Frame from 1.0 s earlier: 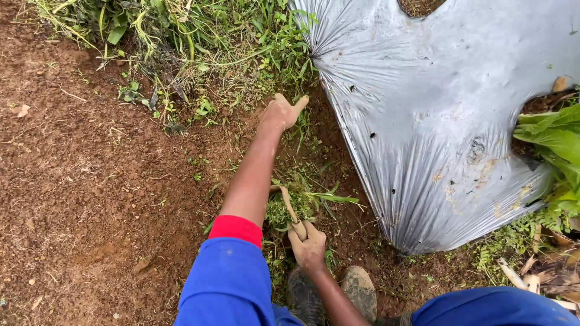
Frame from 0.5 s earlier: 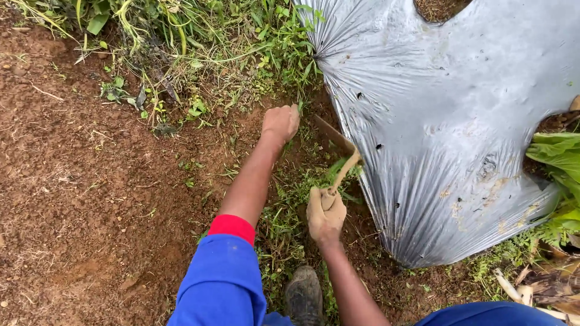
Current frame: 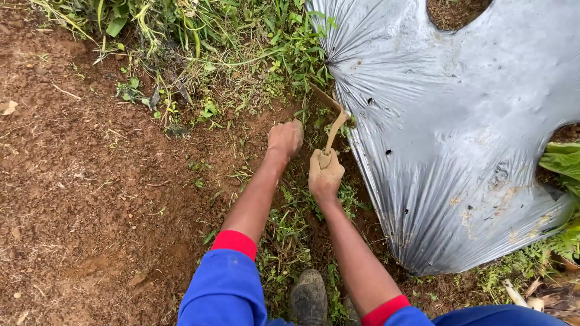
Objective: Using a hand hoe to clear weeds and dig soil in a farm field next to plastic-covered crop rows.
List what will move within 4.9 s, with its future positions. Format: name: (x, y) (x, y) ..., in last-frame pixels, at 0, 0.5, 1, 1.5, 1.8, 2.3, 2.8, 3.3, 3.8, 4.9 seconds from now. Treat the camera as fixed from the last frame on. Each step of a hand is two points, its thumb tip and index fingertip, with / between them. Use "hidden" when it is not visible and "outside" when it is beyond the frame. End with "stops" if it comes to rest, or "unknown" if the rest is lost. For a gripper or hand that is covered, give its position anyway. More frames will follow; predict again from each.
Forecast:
hand hoe with wooden handle: (339, 120) (315, 102) (313, 123) (320, 187) (309, 113) (314, 141) (318, 156) (328, 155) (340, 186) (314, 157)
left hand: (294, 138)/(293, 141) (290, 155)/(287, 152) (291, 164)/(292, 139) (306, 206)/(315, 182) (304, 211)/(311, 189) (307, 212)/(306, 188) (305, 212)/(310, 188) (305, 211)/(311, 185) (323, 246)/(324, 209) (293, 241)/(298, 221)
right hand: (317, 151)/(316, 164) (313, 116)/(304, 137) (312, 131)/(308, 154) (322, 202)/(311, 222) (309, 114)/(303, 138) (312, 148)/(307, 172) (318, 166)/(311, 191) (328, 159)/(320, 184) (339, 197)/(328, 219) (314, 167)/(302, 191)

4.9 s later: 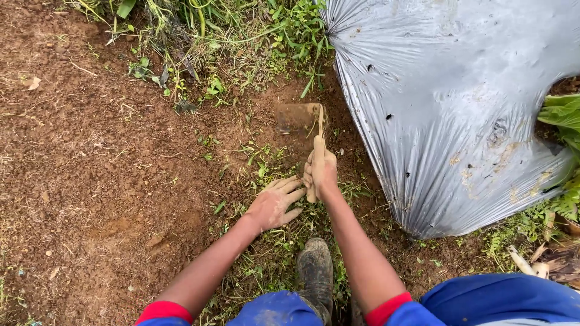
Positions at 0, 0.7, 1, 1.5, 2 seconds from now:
hand hoe with wooden handle: (320, 129) (314, 172) (286, 128) (315, 178) (336, 138)
right hand: (320, 138)/(309, 162) (315, 185)/(312, 207) (284, 128)/(286, 153) (316, 188)/(316, 212) (333, 143)/(327, 163)

